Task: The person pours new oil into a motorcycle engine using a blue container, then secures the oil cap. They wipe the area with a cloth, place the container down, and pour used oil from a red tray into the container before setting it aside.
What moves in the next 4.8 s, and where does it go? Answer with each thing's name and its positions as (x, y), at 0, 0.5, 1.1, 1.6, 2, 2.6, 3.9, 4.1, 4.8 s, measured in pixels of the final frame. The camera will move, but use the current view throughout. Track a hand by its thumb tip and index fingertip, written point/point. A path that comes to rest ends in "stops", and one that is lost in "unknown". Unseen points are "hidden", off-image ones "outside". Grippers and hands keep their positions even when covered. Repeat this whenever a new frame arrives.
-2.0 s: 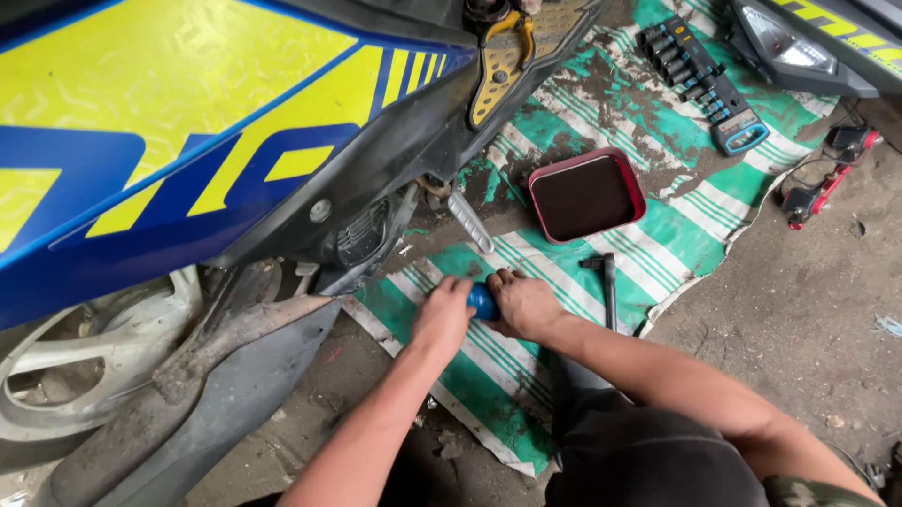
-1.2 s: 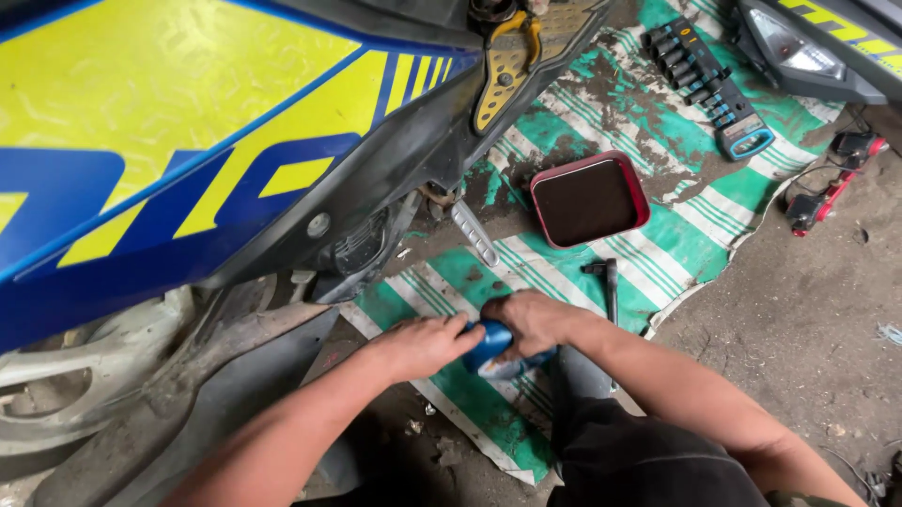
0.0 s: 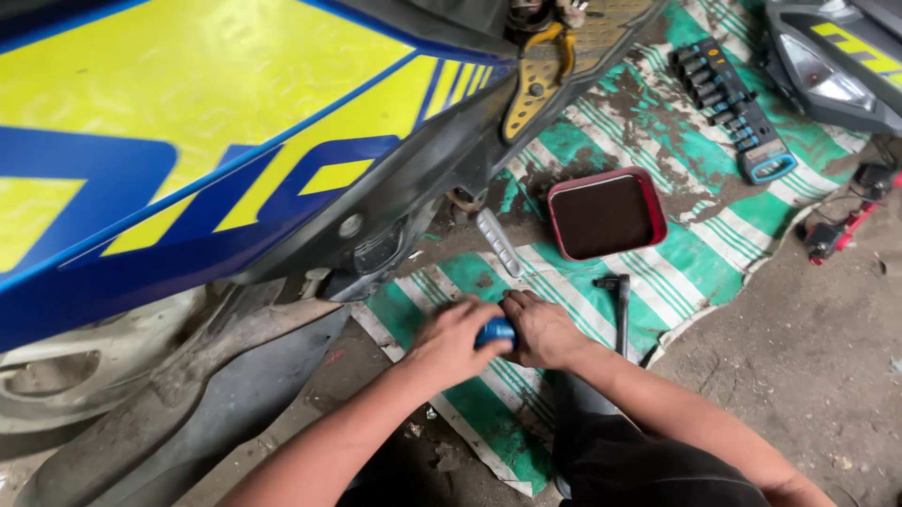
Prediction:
blue oil bottle: (500, 339) (719, 254) (685, 98) (689, 81) stops
blue bottle cap: (495, 332) (770, 204) (724, 62) (720, 44) stops
red plastic tray: (606, 214) (606, 214) (606, 214) (606, 214) (609, 220) (645, 214) outside outside (867, 448)
left hand: (502, 346)/(497, 312) (517, 332)/(526, 305) (539, 336)/(528, 330) (530, 328)/(524, 330) (522, 341)/(515, 342) (523, 333)/(517, 328) (500, 312)/(491, 315) (495, 315)/(490, 317) (477, 333)/(478, 329)
right hand: (502, 354)/(511, 312) (735, 267)/(766, 247) (682, 115)/(728, 80) (681, 174)/(675, 178) (674, 201)/(670, 194) (716, 222)/(722, 221) outside outside (828, 488)/(829, 491)

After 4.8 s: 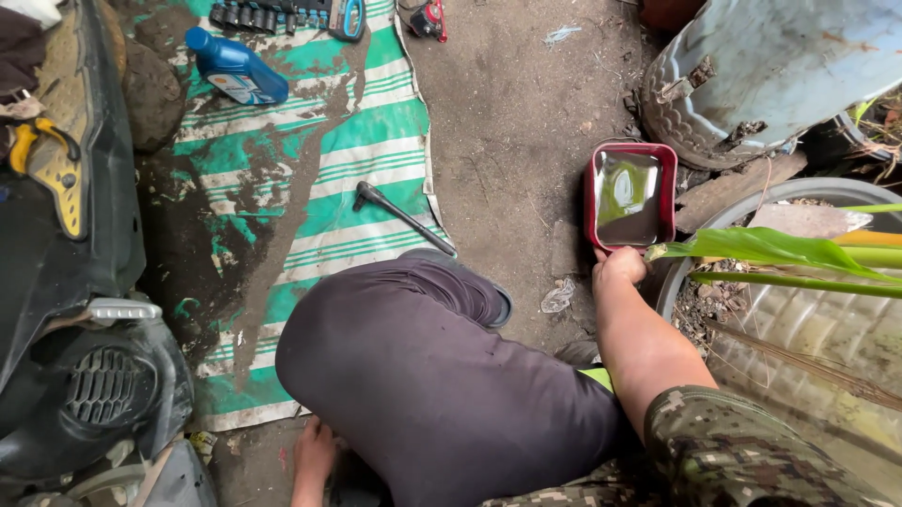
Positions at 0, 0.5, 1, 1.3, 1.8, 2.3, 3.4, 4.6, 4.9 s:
blue oil bottle: (240, 72) (240, 72) (240, 72) (240, 72) (240, 72) (234, 98) (434, 177) (445, 167) (438, 156)
blue bottle cap: (196, 39) (196, 39) (196, 39) (196, 39) (196, 39) (195, 77) (381, 168) (339, 226) (332, 236)
red plastic tray: (631, 197) (632, 195) (627, 215) stops
left hand: (327, 421)/(330, 412) (327, 418)/(332, 410) (317, 417)/(320, 413) (289, 428)/(290, 414) (336, 350)/(326, 337) (295, 225)/(276, 202) (410, 187)/(421, 175) (365, 235)/(374, 245) (382, 236)/(375, 231)
right hand: (633, 251)/(638, 249) (631, 255)/(639, 252) (634, 252)/(625, 256) (635, 256)/(629, 256) (399, 192)/(406, 176) (267, 121)/(259, 87) (442, 201)/(431, 153) (480, 175)/(466, 132) (477, 178)/(473, 117)

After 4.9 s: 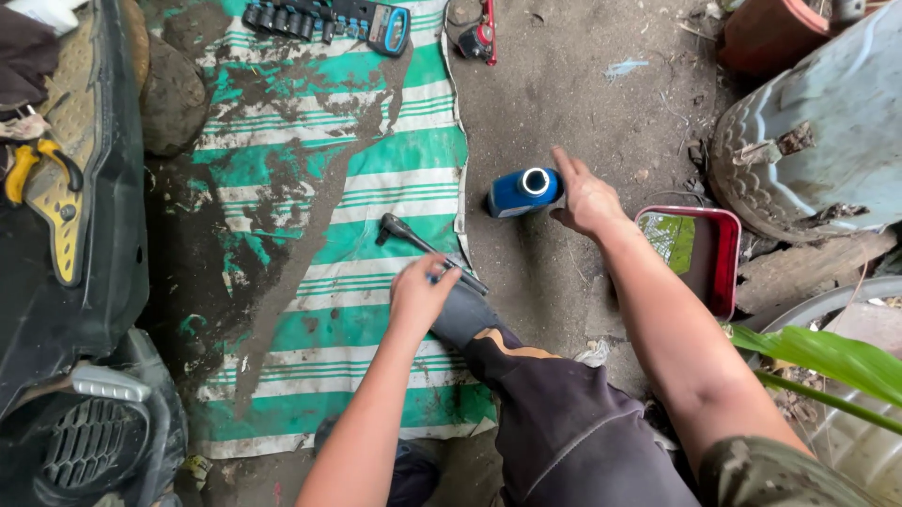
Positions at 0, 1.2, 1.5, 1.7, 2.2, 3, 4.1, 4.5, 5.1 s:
blue bottle cap: (433, 279) (349, 352) (331, 369) (306, 407) (324, 466) outside outside outside outside
red plastic tray: (688, 261) (677, 261) (656, 247) (662, 232) (674, 204) (651, 189) (660, 183) (665, 185) (658, 180)
left hand: (456, 272)/(444, 263) (459, 273)/(423, 255) (358, 359)/(344, 348) (335, 390)/(326, 374) (345, 427)/(337, 407) (346, 458)/(328, 432) (343, 451)/(327, 425) (340, 451)/(324, 424) (339, 459)/(323, 432)
right hand: (553, 217)/(556, 154) (676, 306)/(680, 319) (669, 298)/(664, 289) (675, 289)/(673, 282) (706, 276)/(696, 267) (708, 250)/(700, 235) (729, 248)/(716, 236) (731, 249)/(721, 238) (730, 240)/(719, 229)

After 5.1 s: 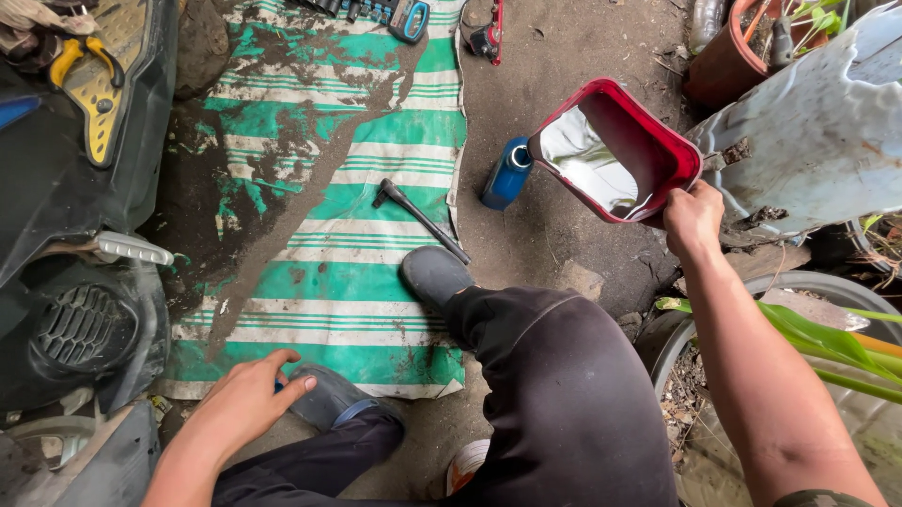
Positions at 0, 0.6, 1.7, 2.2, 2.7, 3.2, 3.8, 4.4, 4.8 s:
red plastic tray: (615, 151) (605, 142) (615, 133) (614, 132) (616, 129) (619, 131) stops
right hand: (674, 196)/(665, 188) (672, 184)/(661, 177) (681, 176)/(669, 172) (677, 170)/(665, 161) (683, 169)/(668, 160) (688, 173)/(673, 167) (690, 175)/(678, 170) stops

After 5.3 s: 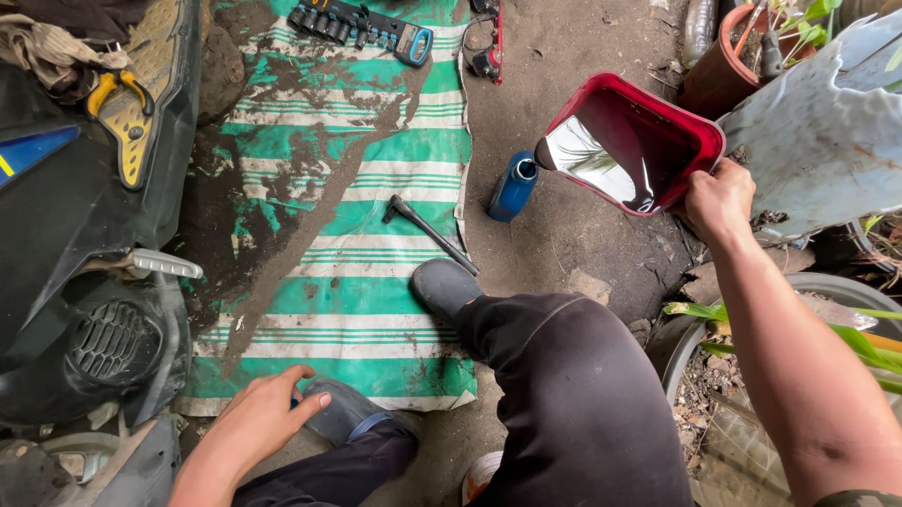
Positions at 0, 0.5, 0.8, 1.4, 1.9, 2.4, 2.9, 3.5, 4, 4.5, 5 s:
red plastic tray: (631, 144) (629, 146) (631, 146) (635, 144) (637, 143) (636, 142) (639, 140) (642, 141) (644, 141) (646, 143) (651, 143)
right hand: (697, 181)/(688, 178) (697, 182)/(688, 178) (699, 178)/(691, 176) (707, 179)/(698, 173) (707, 177)/(697, 170) (708, 173)/(700, 165) (711, 170)/(706, 162) (713, 170)/(707, 163) (716, 175)/(708, 163) (721, 177)/(709, 165) (728, 178)/(716, 162)

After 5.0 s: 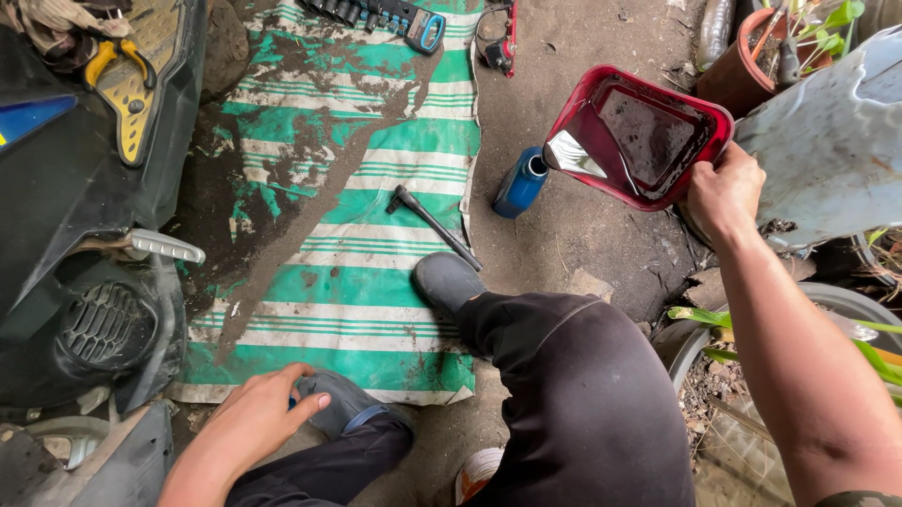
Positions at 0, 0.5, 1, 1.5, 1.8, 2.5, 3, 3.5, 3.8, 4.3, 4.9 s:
red plastic tray: (640, 138) (644, 139) (648, 139) (650, 138) (650, 139) (642, 134) (633, 131) (628, 130) stops
right hand: (713, 171)/(701, 157) (717, 173)/(703, 154) (722, 172)/(711, 149) (728, 174)/(715, 146) (727, 174)/(716, 139) (716, 157)/(714, 126) (705, 152)/(706, 116) (701, 157)/(701, 110) (700, 155)/(701, 116) (694, 160)/(695, 115) (688, 160)/(708, 110)

